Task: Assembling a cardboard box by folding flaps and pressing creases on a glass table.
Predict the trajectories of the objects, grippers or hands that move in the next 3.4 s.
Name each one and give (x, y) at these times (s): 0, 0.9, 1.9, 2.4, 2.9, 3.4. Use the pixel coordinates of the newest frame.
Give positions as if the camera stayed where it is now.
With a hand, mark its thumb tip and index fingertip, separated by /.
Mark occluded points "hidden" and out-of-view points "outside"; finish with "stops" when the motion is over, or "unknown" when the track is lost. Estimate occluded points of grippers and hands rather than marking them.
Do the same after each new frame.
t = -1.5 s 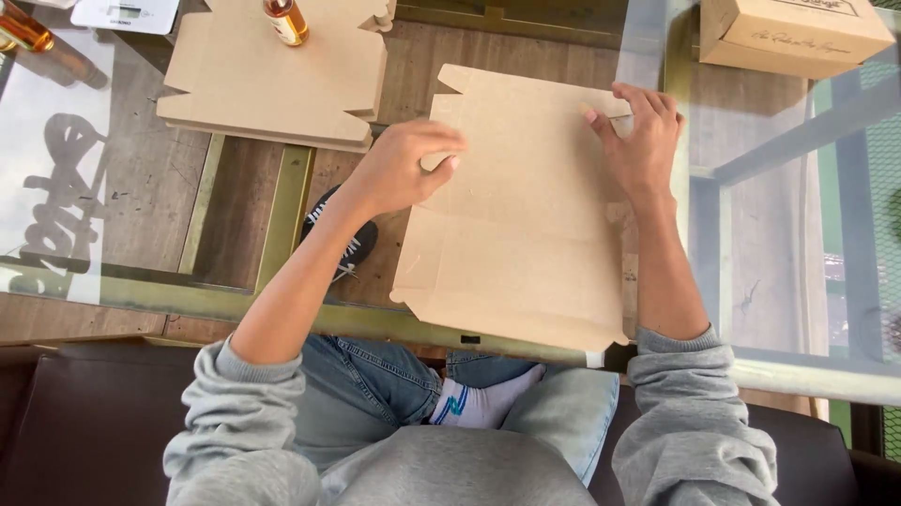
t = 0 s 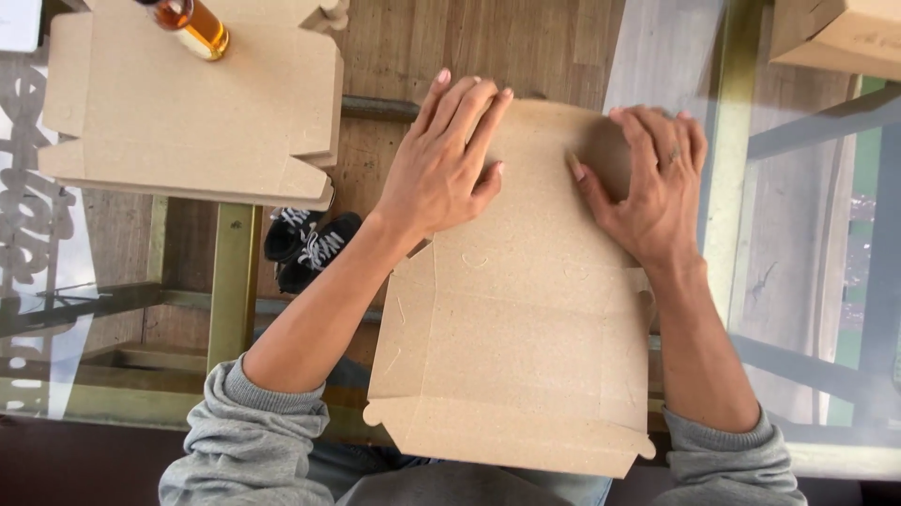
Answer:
left hand: (504, 164)/(507, 91) (479, 157)/(519, 111) (493, 165)/(507, 160) (495, 158)/(519, 136) (466, 126)/(480, 94) (418, 144)/(443, 57)
right hand: (576, 157)/(617, 115) (583, 160)/(597, 128) (572, 174)/(576, 160) (571, 171)/(575, 145) (614, 139)/(631, 109) (620, 147)/(634, 111)

